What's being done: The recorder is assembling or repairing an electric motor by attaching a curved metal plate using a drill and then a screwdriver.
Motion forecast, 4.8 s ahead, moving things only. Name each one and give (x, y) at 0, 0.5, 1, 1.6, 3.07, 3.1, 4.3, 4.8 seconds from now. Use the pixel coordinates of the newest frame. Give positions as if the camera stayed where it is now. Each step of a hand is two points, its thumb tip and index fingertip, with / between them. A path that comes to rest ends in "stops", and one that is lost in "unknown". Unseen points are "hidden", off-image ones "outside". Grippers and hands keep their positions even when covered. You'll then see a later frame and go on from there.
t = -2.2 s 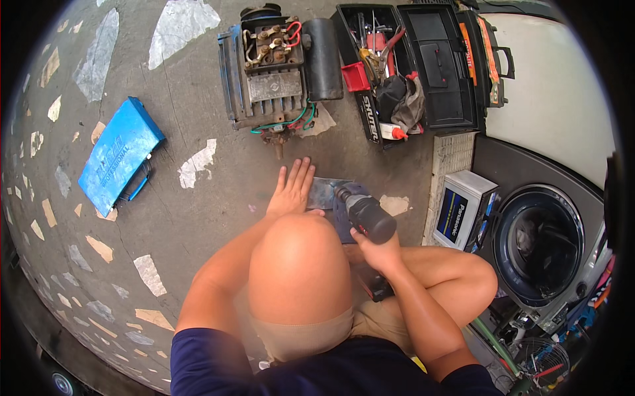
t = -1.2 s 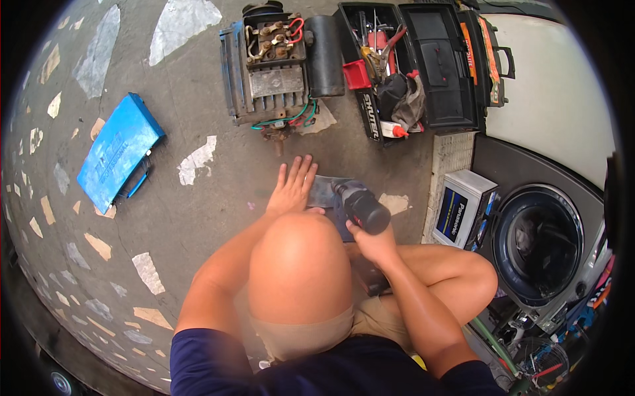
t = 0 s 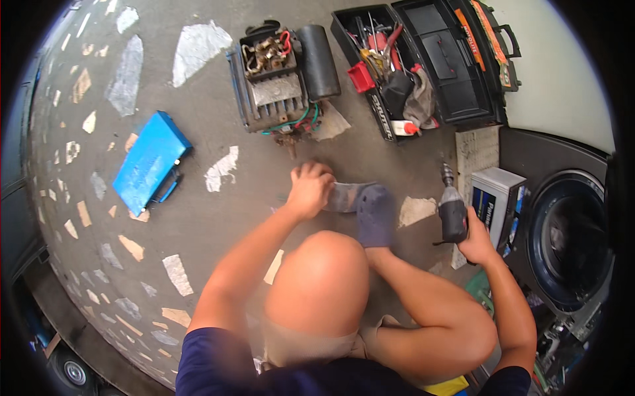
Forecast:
cordless drill: (452, 210) (413, 217) stops
curved metal plate: (339, 197) (192, 152) (290, 162) (289, 155) (284, 141) (284, 141) (334, 177) (336, 176)
left hand: (329, 187)/(329, 180) (146, 172)/(159, 168) (254, 170)/(249, 175) (271, 177)/(261, 175) (272, 125)/(256, 120) (272, 125)/(255, 119) (333, 209)/(329, 205) (342, 222)/(342, 203)
right hand: (454, 233)/(457, 210) (419, 235)/(426, 216) (329, 178)/(324, 173) (318, 157)/(318, 149) (299, 128)/(310, 109) (300, 128)/(310, 109) (352, 183)/(348, 172) (349, 218)/(348, 202)

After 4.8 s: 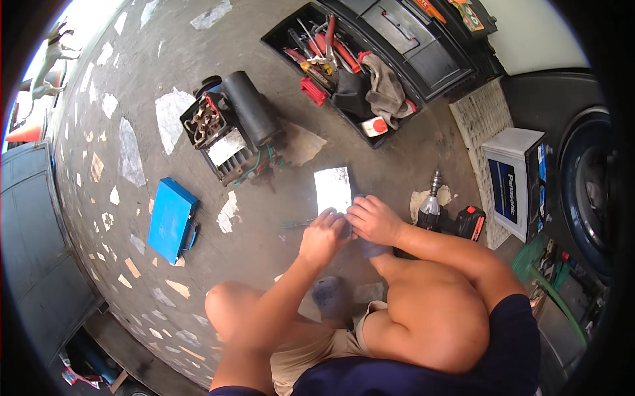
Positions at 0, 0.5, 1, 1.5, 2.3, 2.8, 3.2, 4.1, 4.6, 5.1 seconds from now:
curved metal plate: (333, 192) (333, 194) (333, 195) (348, 205) (334, 211) (317, 189) (322, 200) (254, 223) (265, 265) (236, 215)
left hand: (350, 235)/(345, 217) (344, 239)/(343, 224) (332, 237)/(341, 220) (322, 210)/(325, 204) (328, 222)/(311, 198) (310, 217)/(295, 201) (316, 231)/(312, 215) (266, 255)/(240, 203) (303, 322)/(266, 255) (250, 280)/(239, 208)
right hand: (356, 230)/(350, 215) (356, 228)/(351, 215) (361, 216)/(354, 191) (370, 202)/(369, 193) (356, 224)/(353, 215) (326, 233)/(321, 221) (351, 177)/(350, 169) (335, 245)/(327, 238) (309, 281)/(292, 278) (263, 234)/(246, 212)

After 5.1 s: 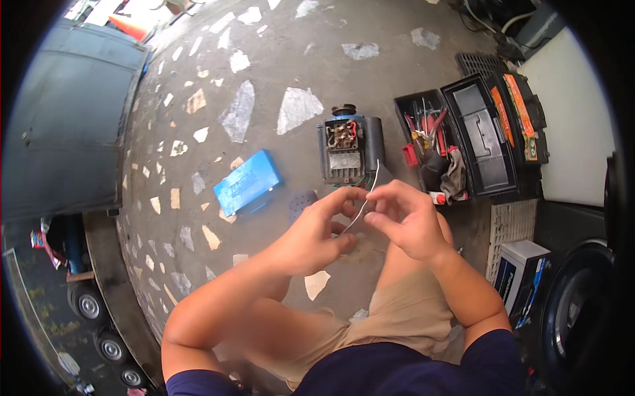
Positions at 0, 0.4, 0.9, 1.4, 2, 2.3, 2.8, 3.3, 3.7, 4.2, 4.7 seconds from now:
curved metal plate: (365, 201) (322, 217) (355, 195) (351, 200) (352, 195) (353, 195) (353, 192) (354, 187) (354, 188) (353, 197) (352, 196)
green-handled screwdriver: hidden hidden (354, 246) (384, 216) (365, 212) (361, 215) (356, 217) (366, 204) (369, 198) (367, 186) (355, 185)
left hand: (351, 239)/(368, 198) (314, 211)/(319, 204) (348, 188)/(351, 179) (345, 198)/(345, 187) (345, 195)/(344, 186) (346, 196)/(345, 186) (348, 194)/(349, 182) (343, 196)/(348, 180) (343, 203)/(351, 189) (335, 215)/(345, 183) (340, 217)/(346, 182)
right hand: (371, 219)/(373, 202) (358, 244)/(365, 239) (360, 249)/(358, 238) (372, 212)/(383, 201) (360, 210)/(362, 195) (354, 213)/(352, 198) (350, 218)/(349, 205) (358, 202)/(357, 182) (361, 194)/(363, 184) (360, 183)/(364, 174) (352, 190)/(351, 177)

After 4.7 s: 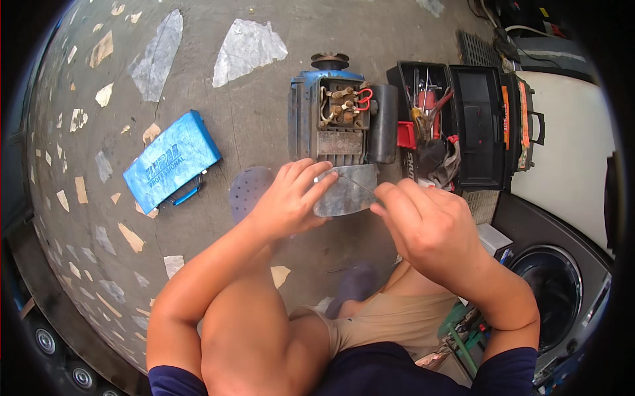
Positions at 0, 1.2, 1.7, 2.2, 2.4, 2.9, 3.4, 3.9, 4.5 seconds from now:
green-handled screwdriver: (375, 196) (370, 185) (379, 192) (368, 188) (376, 185) (373, 194) (387, 191) (369, 183) (368, 181)
left hand: (319, 216)/(337, 174) (318, 215)/(339, 174) (323, 214)/(340, 170) (326, 213)/(338, 169) (327, 214)/(341, 170) (327, 212)/(341, 170) (329, 211)/(336, 163) (333, 214)/(331, 163) (335, 215)/(329, 164)
right hand: (382, 212)/(389, 196) (387, 204)/(404, 195) (387, 212)/(406, 199) (386, 205)/(404, 192) (399, 198)/(415, 187) (386, 206)/(405, 196) (395, 204)/(412, 200) (394, 197)/(387, 184) (399, 200)/(390, 181)

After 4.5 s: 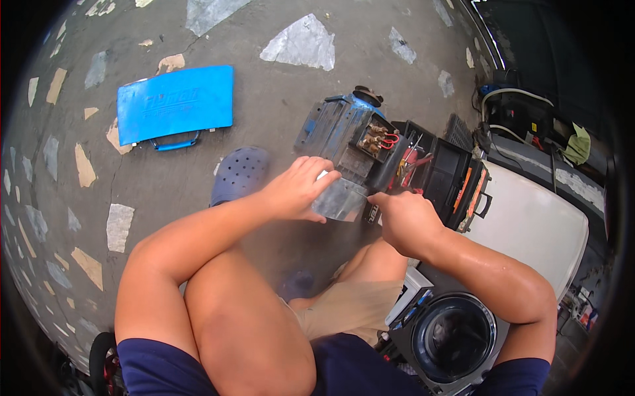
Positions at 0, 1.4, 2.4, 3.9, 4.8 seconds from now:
curved metal plate: (335, 199) (329, 194) (322, 193) (302, 200) (316, 186)
green-handled screwdriver: (368, 198) (370, 193) (341, 253) hidden hidden
left hand: (320, 216)/(340, 174) (304, 186)/(308, 178) (296, 127)/(293, 134) (278, 120)/(281, 140) (294, 148)/(282, 157)
right hand: (390, 219)/(383, 203) (388, 212)/(380, 201) (349, 258)/(347, 254) (350, 174)/(339, 169) (347, 180)/(329, 191)

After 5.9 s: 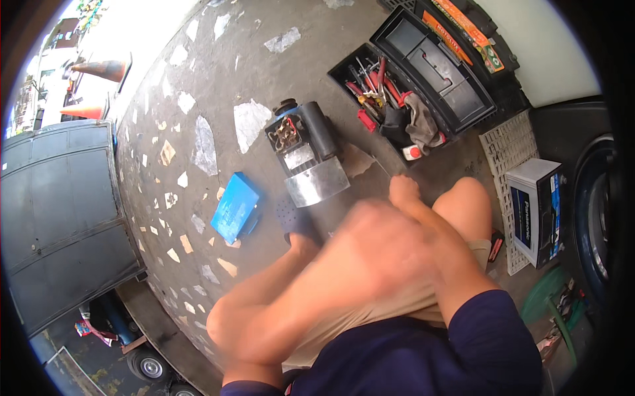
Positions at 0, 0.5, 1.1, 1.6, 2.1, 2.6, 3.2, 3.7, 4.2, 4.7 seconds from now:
curved metal plate: (317, 183) (317, 183) (326, 177) (327, 175) (330, 173) (331, 171) (336, 171) (325, 177) (319, 181) (319, 181)
green-handled screwdriver: (388, 174) (365, 173) (313, 183) (304, 184) (301, 184) (295, 173) (294, 176) (335, 190) (382, 255) hidden
left hand: (397, 240)/(403, 222) (282, 255)/(270, 246) (322, 170)/(309, 167) (324, 170)/(312, 165) (324, 168)/(313, 164) (325, 167)/(312, 163) (327, 168)/(314, 163) (301, 175)/(281, 172) outside (293, 323)/(279, 317)
right hand: (395, 189)/(397, 181) (370, 182)/(367, 166) (332, 183)/(331, 178) (326, 181)/(324, 177) (327, 181)/(324, 177) (313, 162)/(317, 156) (311, 165)/(315, 160) (345, 191)/(355, 184) (382, 233)/(378, 223) (378, 265)/(374, 262)

